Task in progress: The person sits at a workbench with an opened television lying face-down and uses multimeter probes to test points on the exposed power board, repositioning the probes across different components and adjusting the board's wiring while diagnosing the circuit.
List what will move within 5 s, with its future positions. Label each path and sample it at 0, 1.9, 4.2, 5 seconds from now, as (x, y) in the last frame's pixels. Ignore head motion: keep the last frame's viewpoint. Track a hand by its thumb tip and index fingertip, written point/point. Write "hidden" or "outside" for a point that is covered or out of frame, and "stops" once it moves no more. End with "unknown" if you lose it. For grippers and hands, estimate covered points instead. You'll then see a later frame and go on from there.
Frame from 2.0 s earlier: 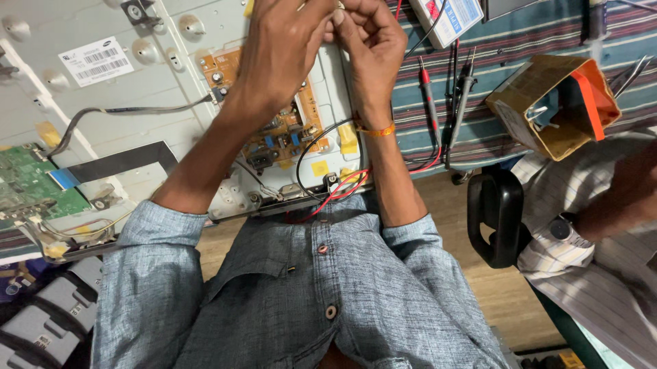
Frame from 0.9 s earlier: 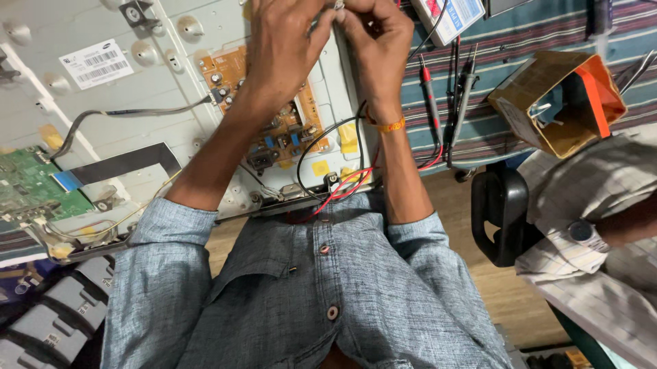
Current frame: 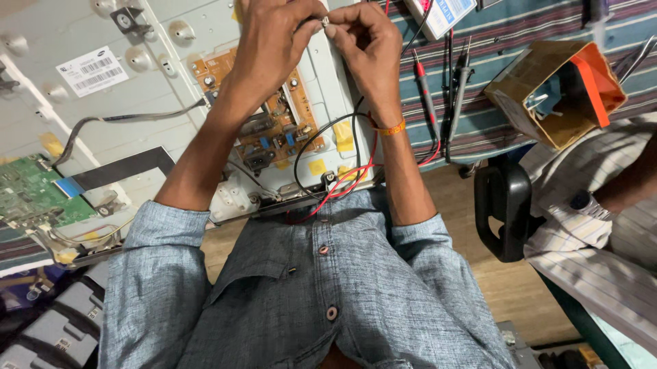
small white wire connector: (325, 22) (326, 4) hidden hidden
right hand: (330, 27)/(334, 20) (333, 15)/(335, 6) (640, 195)/outside (539, 242)/(530, 232)

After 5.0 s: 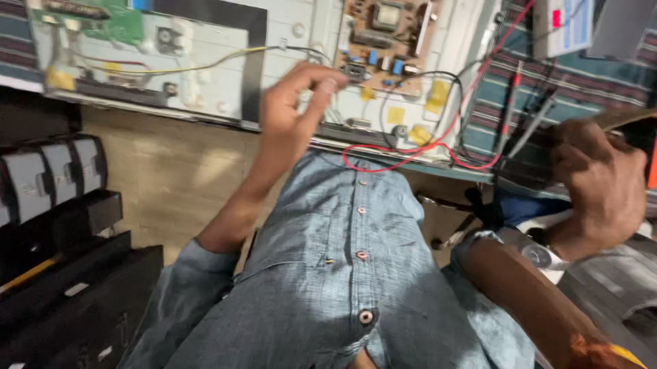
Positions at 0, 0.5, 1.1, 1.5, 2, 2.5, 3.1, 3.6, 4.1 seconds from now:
left hand: (333, 83)/(342, 81) (274, 148)/(284, 141) (16, 98)/(128, 107) (244, 239)/(269, 264) (275, 160)/(288, 167) (276, 121)/(285, 123) (328, 104)/(334, 103) (391, 26)/(394, 19) outside
right hand: (562, 158)/(558, 150) (476, 172)/(480, 143) (234, 157)/(239, 149) (302, 115)/(305, 109) (313, 112)/(318, 106) (291, 114)/(295, 108) (404, 116)/(410, 112) (502, 100)/(516, 98) (501, 97)/(517, 90)

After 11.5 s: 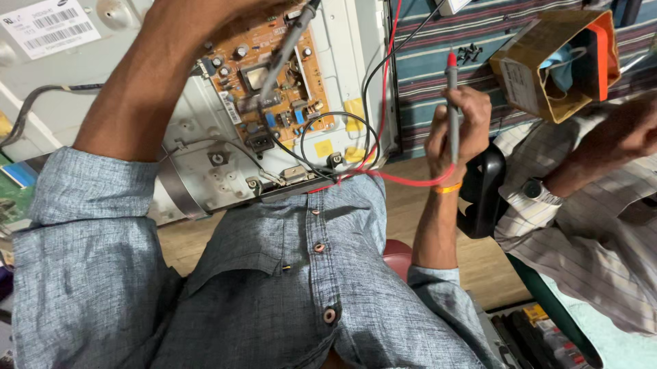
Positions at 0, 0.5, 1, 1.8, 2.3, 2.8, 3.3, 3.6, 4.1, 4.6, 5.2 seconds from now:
red-tipped grey test probe: (453, 103) (376, 56) (365, 36) (347, 39) (348, 39) (342, 39) (337, 38) (337, 37) (334, 36) stops
right hand: (444, 102)/(455, 94) (368, 55)/(379, 40) (355, 27)/(367, 17) (338, 35)/(349, 27) (336, 34)/(351, 27) (330, 30)/(346, 22) (327, 45)/(334, 21) (327, 45)/(335, 16) (324, 44)/(328, 6) (327, 45)/(327, 6) (321, 41)/(328, 1)

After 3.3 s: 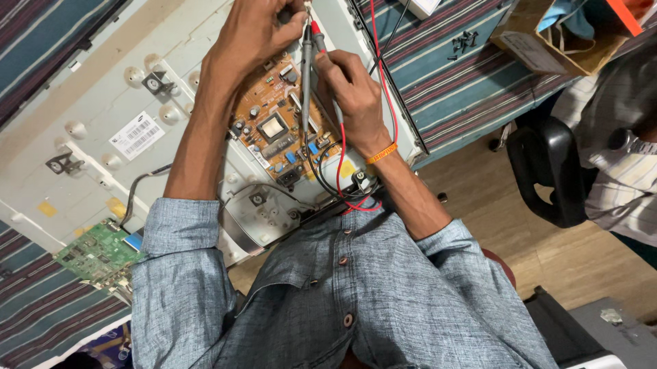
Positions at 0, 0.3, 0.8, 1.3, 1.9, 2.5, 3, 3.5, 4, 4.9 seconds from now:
red-tipped grey test probe: (327, 72) (327, 71) (325, 71) (323, 70) (322, 67) (328, 70) (331, 66) (334, 65) (332, 63) (345, 64)
black-tipped grey test probe: (306, 79) (306, 78) (306, 78) (305, 79) (304, 76) (309, 74) (308, 73) (311, 74) (312, 71) (320, 67)
left hand: (299, 22)/(295, 12) (300, 21)/(297, 9) (299, 19)/(297, 3) (298, 17)/(296, 2) (300, 12)/(295, 0) (302, 19)/(297, 5) (299, 18)/(300, 4) (299, 16)/(300, 4) (299, 12)/(298, 2) (232, 25)/outside
right hand: (324, 79)/(320, 60) (323, 80)/(319, 56) (322, 79)/(312, 51) (324, 80)/(311, 51) (318, 78)/(310, 48) (323, 77)/(321, 51) (331, 61)/(324, 34) (323, 48)/(332, 45) (323, 41)/(330, 43) (414, 68)/(415, 60)

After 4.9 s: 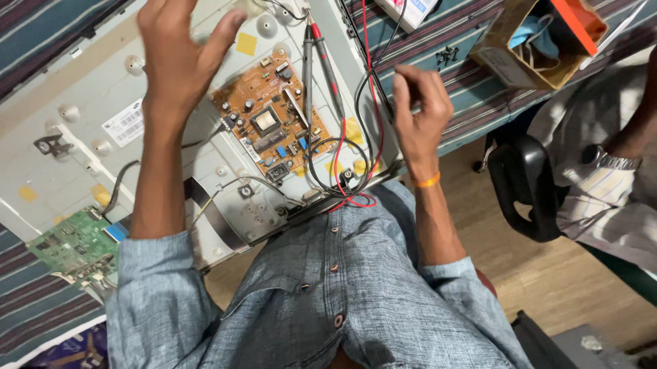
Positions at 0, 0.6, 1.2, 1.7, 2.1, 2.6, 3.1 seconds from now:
left hand: (232, 24)/outside (260, 201)/(248, 187) (321, 248)/(315, 234) (323, 233)/(317, 221) unknown
right hand: (400, 77)/(401, 70) (412, 125)/(411, 119) (406, 153)/(406, 147) (386, 148)/(386, 141) (343, 97)/(353, 81) (333, 84)/(342, 62) (327, 79)/(337, 55)

